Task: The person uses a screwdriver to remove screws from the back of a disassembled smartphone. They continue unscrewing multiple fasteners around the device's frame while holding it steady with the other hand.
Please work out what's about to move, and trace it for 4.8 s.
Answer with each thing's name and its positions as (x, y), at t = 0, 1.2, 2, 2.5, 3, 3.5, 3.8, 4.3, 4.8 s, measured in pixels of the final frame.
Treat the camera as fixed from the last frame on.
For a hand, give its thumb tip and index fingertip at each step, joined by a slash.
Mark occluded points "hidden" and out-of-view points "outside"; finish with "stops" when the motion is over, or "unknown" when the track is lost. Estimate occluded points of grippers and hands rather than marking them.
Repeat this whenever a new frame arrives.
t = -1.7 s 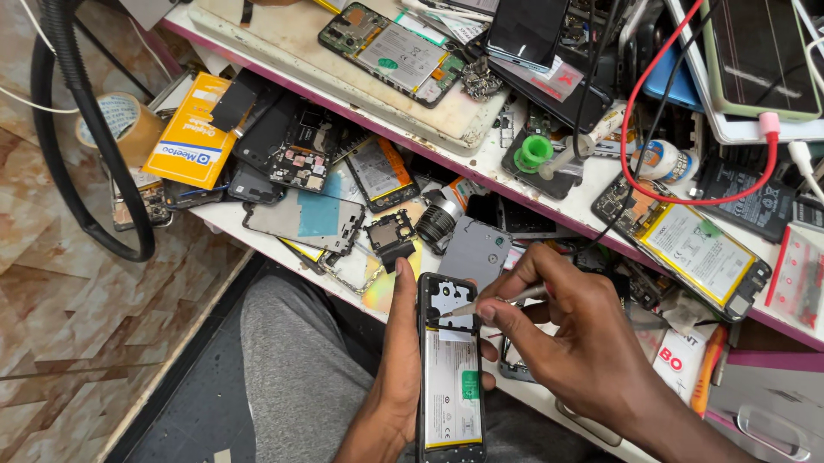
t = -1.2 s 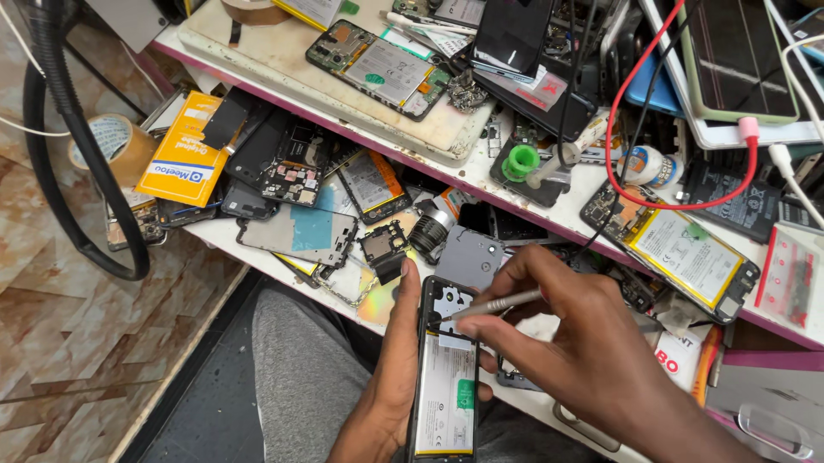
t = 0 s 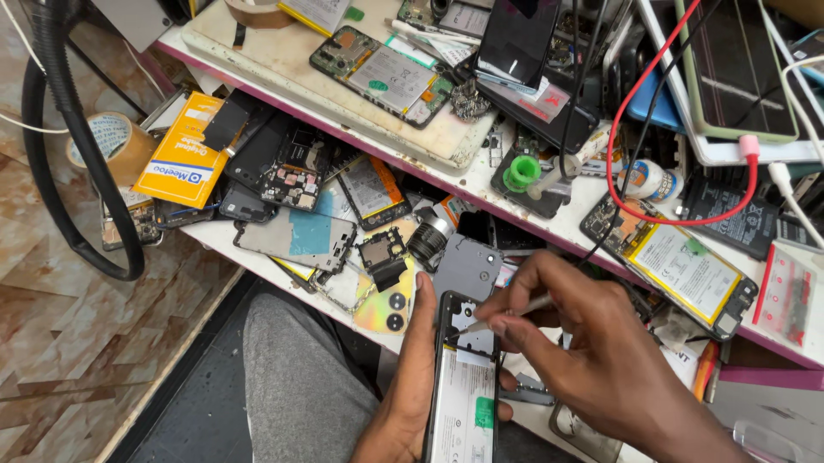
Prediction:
opened smartphone with exposed battery: (465, 396) (454, 382) (452, 376) (463, 384) (465, 389) (474, 392) (469, 393) (461, 395) (460, 397)
silver precision screwdriver: (515, 313) (526, 294) (530, 280) (532, 286) (533, 290) (523, 290) (516, 289) (516, 290) (524, 283)
left hand: (412, 285)/(498, 318) (402, 280)/(480, 301) (392, 286)/(476, 297) (403, 295)/(482, 279) (408, 297)/(487, 281) (416, 304)/(479, 285) (410, 302)/(477, 289) (398, 306)/(476, 292) (404, 305)/(487, 295)
right hand: (493, 319)/(518, 313) (514, 293)/(534, 272) (514, 281)/(528, 264) (508, 289)/(528, 273) (511, 290)/(533, 274) (511, 287)/(534, 290) (511, 296)/(523, 294) (500, 290)/(522, 288) (497, 279)/(530, 277)

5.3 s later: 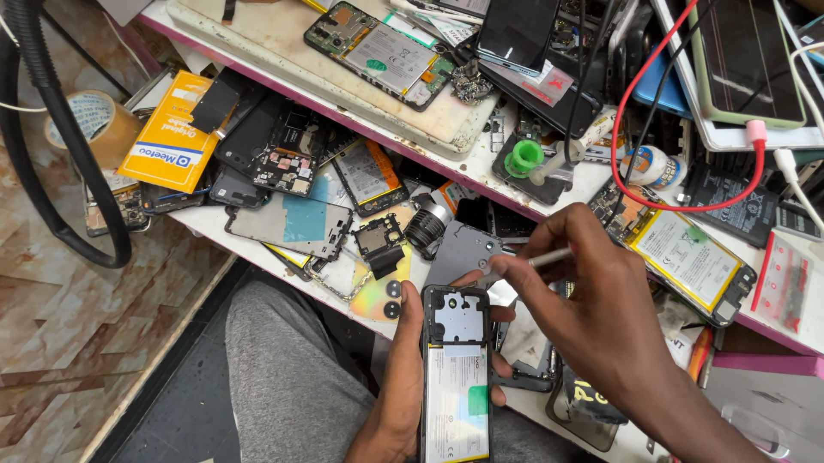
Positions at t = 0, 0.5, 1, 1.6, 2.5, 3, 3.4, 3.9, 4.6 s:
opened smartphone with exposed battery: (456, 383) (458, 384) (454, 382) (455, 383) (446, 376) (442, 375) (464, 387) (470, 386) (476, 384)
silver precision screwdriver: (528, 264) (523, 274) (514, 271) (522, 270) (523, 272) (536, 269) (534, 284) (536, 285) (527, 280)
left hand: (397, 287)/(482, 277) (405, 288)/(484, 282) (397, 287)/(478, 279) (406, 285)/(478, 279) (389, 282)/(470, 282) (390, 282)/(465, 275) (416, 288)/(495, 278) (409, 288)/(496, 276) (425, 290)/(501, 298)
right hand: (516, 274)/(546, 260) (506, 274)/(533, 265) (502, 273)/(529, 259) (504, 276)/(526, 254) (505, 278)/(521, 255) (515, 270)/(537, 252) (501, 286)/(528, 266) (502, 281)/(533, 268) (501, 279)/(521, 267)

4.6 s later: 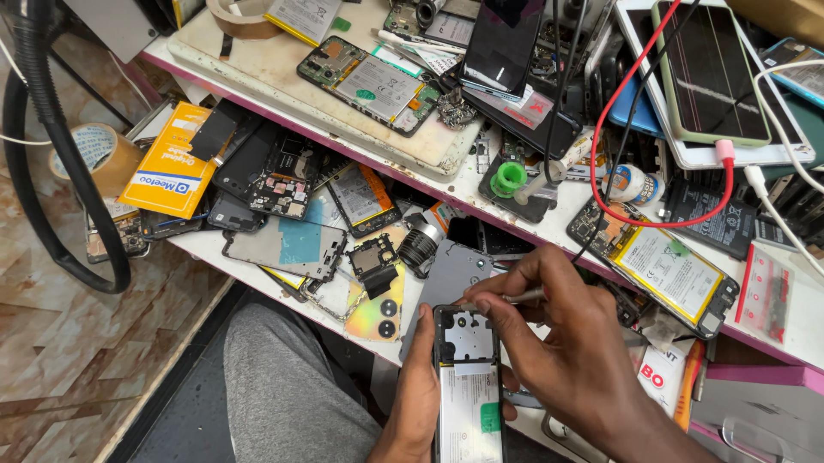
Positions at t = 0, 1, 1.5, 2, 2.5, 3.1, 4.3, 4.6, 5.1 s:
opened smartphone with exposed battery: (469, 403) (452, 396) (461, 404) (467, 416) (471, 419) (471, 422) (469, 422) (460, 419) (462, 420)
silver precision screwdriver: (512, 300) (505, 299) (503, 307) (506, 297) (502, 303) (502, 304) (490, 311) (485, 302) (494, 300)
left hand: (417, 310)/(491, 317) (405, 308)/(464, 291) (415, 310)/(469, 297) (426, 317)/(486, 310) (428, 323)/(487, 316) (424, 323)/(488, 312) (422, 327)/(490, 336) (415, 324)/(478, 324) (418, 325)/(479, 322)
right hand: (487, 299)/(506, 288) (476, 304)/(504, 291) (479, 314)/(494, 308) (492, 299)/(512, 285) (477, 301)/(502, 287) (481, 304)/(506, 286) (476, 318)/(497, 304) (473, 310)/(500, 291) (484, 309)/(503, 290)

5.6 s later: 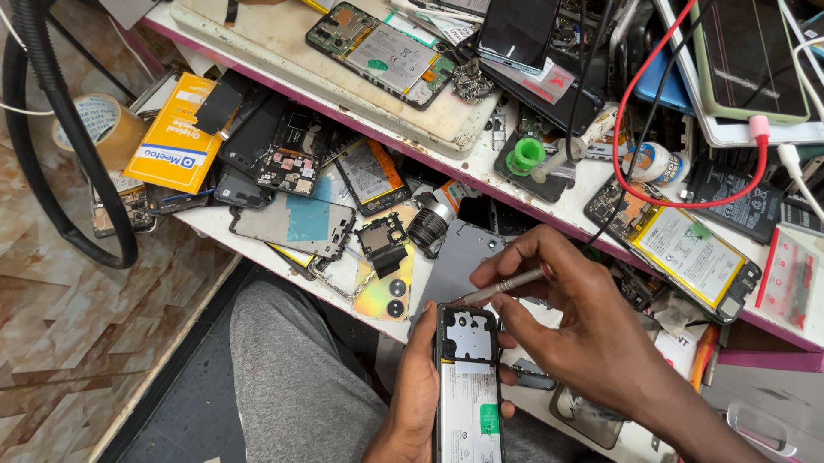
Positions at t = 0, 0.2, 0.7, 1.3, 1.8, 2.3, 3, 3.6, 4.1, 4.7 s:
opened smartphone with exposed battery: (469, 401) (468, 400) (452, 393) (452, 370) (467, 384) (474, 390) (457, 401) (445, 403) stops
silver precision screwdriver: (502, 286) (502, 284) (528, 260) (526, 260) (506, 291) (514, 297) (491, 299) (487, 307) (489, 298) (485, 305)
left hand: (425, 304)/(491, 309) (423, 305)/(491, 297) (404, 304)/(454, 286) (405, 285)/(471, 276) (424, 292)/(488, 280) (422, 299)/(486, 280) (408, 309)/(481, 320) (408, 302)/(476, 325) (408, 305)/(471, 322) (415, 305)/(483, 336)
right hand: (496, 302)/(505, 274) (493, 294)/(508, 268) (518, 262)/(535, 237) (516, 265)/(526, 242) (486, 297)/(503, 271) (490, 294)/(518, 280) (471, 318)/(488, 292) (482, 319)/(499, 314) (475, 308)/(500, 303) (478, 315)/(495, 300)

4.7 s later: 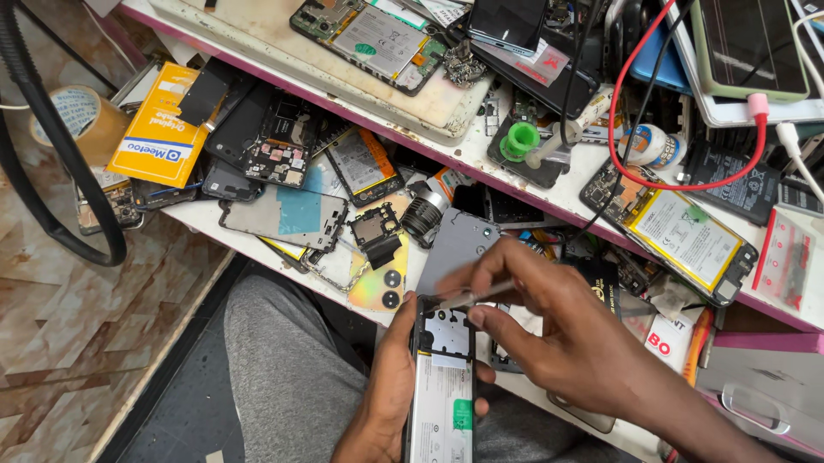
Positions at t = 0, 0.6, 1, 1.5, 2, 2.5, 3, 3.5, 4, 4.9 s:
opened smartphone with exposed battery: (442, 395) (444, 391) (445, 391) (441, 381) (447, 362) (361, 367) (389, 355) (489, 395) (454, 396) (472, 403)
silver precision screwdriver: (476, 295) (485, 280) (481, 287) (512, 258) (508, 257) (536, 242) (529, 331) (520, 287) (580, 288) (553, 309)
left hand: (407, 296)/(477, 325) (408, 291)/(476, 303) (408, 291)/(479, 307) (395, 284)/(457, 277) (402, 272)/(470, 264) (269, 298)/(355, 256) (239, 367)/(310, 285) (398, 336)/(522, 329) (381, 329)/(474, 314) (397, 341)/(480, 309)
right hand: (470, 305)/(487, 289) (477, 294)/(495, 272) (481, 312)/(490, 281) (503, 259)/(524, 239) (495, 264)/(507, 241) (522, 256)/(514, 251) (484, 352)/(488, 325) (491, 296)/(487, 306) (570, 274)/(606, 247) (523, 306)/(580, 290)

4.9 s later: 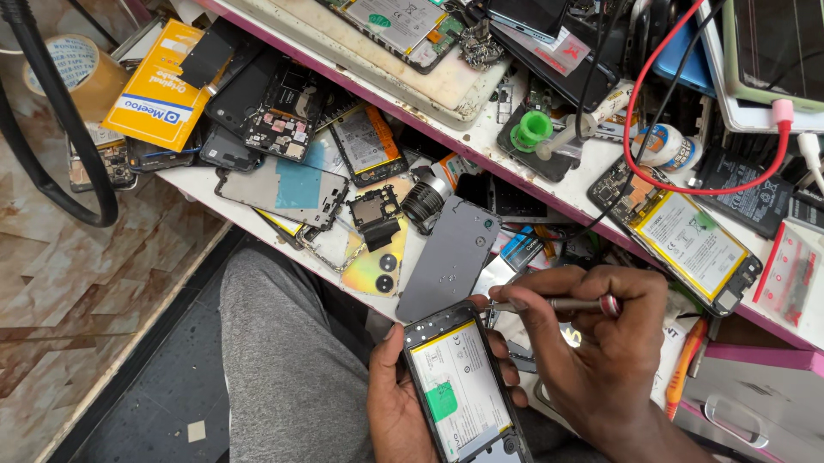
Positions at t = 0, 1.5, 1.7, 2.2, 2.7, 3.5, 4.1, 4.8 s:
opened smartphone with exposed battery: (463, 395) (440, 391) (435, 395) (409, 392) (420, 390) (409, 384) (419, 380) (429, 376)
silver precision screwdriver: (554, 305) (508, 291) (510, 293) (497, 294) (504, 290) (517, 282) (510, 290) (512, 280)
left hand: (391, 328)/(478, 301) (370, 306)/(457, 304) (367, 305)/(456, 306) (360, 291)/(447, 307) (371, 289)/(457, 309) (368, 279)/(451, 302) (378, 277)/(460, 300) (386, 269)/(469, 296)
right hand: (524, 300)/(584, 287) (491, 295)/(531, 272) (496, 304)/(534, 276) (485, 309)/(522, 280) (498, 295)/(533, 274) (504, 285)/(544, 269) (501, 299)/(538, 282) (505, 288)/(540, 268)

